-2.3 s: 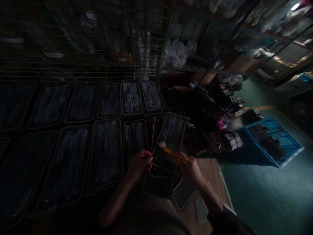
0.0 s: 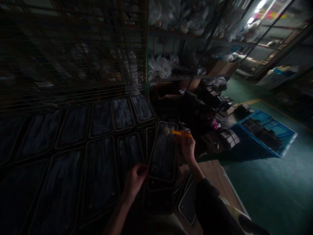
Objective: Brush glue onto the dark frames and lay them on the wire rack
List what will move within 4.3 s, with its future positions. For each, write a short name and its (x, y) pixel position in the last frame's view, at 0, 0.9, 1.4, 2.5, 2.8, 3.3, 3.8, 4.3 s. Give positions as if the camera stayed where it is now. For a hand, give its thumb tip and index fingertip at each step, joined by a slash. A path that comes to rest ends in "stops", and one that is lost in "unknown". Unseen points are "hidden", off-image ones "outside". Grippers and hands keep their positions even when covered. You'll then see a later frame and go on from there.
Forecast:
yellow-handled glue brush: (177, 133) (185, 151) (205, 163) (186, 183) (205, 192) (221, 214) (235, 216) outside
dark rectangular frame panel: (163, 151) (164, 151) (164, 151) (164, 143) (140, 148) (137, 158) (137, 159) (137, 154)
dark rectangular frame panel: (159, 198) (159, 198) (159, 198) (164, 170) (175, 161) (186, 173) (196, 172) (235, 203)
stack of dark frame panels: (159, 202) (159, 202) (159, 202) (160, 194) (171, 184) (183, 193) (191, 192) (230, 226)
left hand: (149, 169)/(147, 168) (150, 169)/(147, 168) (152, 169)/(149, 166) (140, 161)/(142, 153) (122, 170)/(125, 162) (125, 191)/(126, 183) (133, 203)/(130, 196) (175, 199)/(177, 188)
right hand: (182, 132)/(180, 132) (192, 156)/(188, 153) (208, 176)/(203, 169) (171, 181)/(177, 183) (184, 192)/(193, 195) (201, 209)/(214, 214) (219, 204)/(229, 211) outside

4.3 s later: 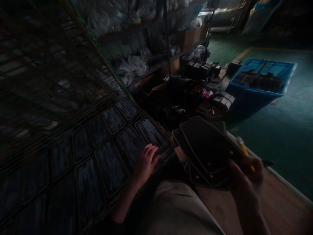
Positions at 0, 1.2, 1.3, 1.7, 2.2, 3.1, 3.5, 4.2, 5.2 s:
yellow-handled glue brush: (246, 153) (245, 191) (249, 193) (244, 185) (234, 163) (230, 165) (233, 165) (235, 172) (236, 169)
dark rectangular frame panel: (209, 144) (209, 163) (207, 158) (198, 159) stops
stack of dark frame panels: (206, 160) (219, 165) (217, 161) (205, 162) (207, 158) stops
left hand: (159, 158)/(160, 151) (212, 162)/(210, 159) (211, 160)/(209, 158) (200, 160)/(197, 157) (196, 160)/(193, 155) (195, 170)/(192, 166) stops
right hand: (229, 160)/(243, 164) (226, 187)/(228, 189) (229, 189)/(229, 188) (238, 189)/(235, 182) (234, 167)/(232, 164) (230, 170)/(228, 166) (235, 168)/(234, 166) (240, 174)/(238, 175) (239, 173)/(239, 172)

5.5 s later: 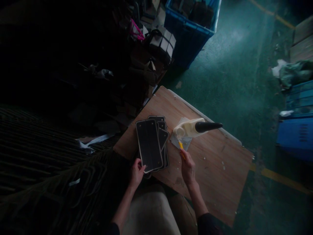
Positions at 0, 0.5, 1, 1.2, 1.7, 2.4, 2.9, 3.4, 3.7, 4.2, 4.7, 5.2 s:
yellow-handled glue brush: (181, 147) (158, 137) (154, 134) (156, 152) (150, 158) (142, 141) (149, 161) (147, 133) (153, 155) (156, 159) (159, 169) (162, 155)
right hand: (182, 155)/(180, 149) (162, 148)/(157, 141) (157, 145)/(153, 139) (161, 163)/(157, 158) (155, 162)/(152, 159) (147, 150)/(143, 146) (156, 162)/(152, 161) (152, 142)/(148, 139) (159, 157)/(155, 155) (161, 168)/(157, 164) (165, 173)/(162, 170) (166, 161)/(163, 157)

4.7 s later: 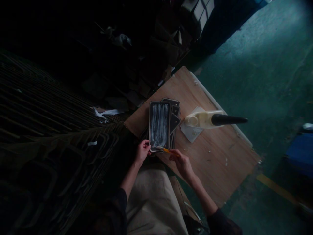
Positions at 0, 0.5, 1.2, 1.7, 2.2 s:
yellow-handled glue brush: (167, 151) (174, 139) (182, 152) (215, 163) (183, 170)
dark rectangular frame panel: (159, 127) (160, 126) (161, 131) (169, 139) (173, 154)
left hand: (152, 145)/(150, 142) (152, 146)/(151, 143) (154, 150)/(152, 143) (156, 163)/(153, 148) (158, 185)/(155, 162)
right hand: (173, 155)/(170, 152) (177, 145)/(174, 141) (188, 160)/(184, 155) (223, 178)/(218, 166) (199, 175)/(189, 163)

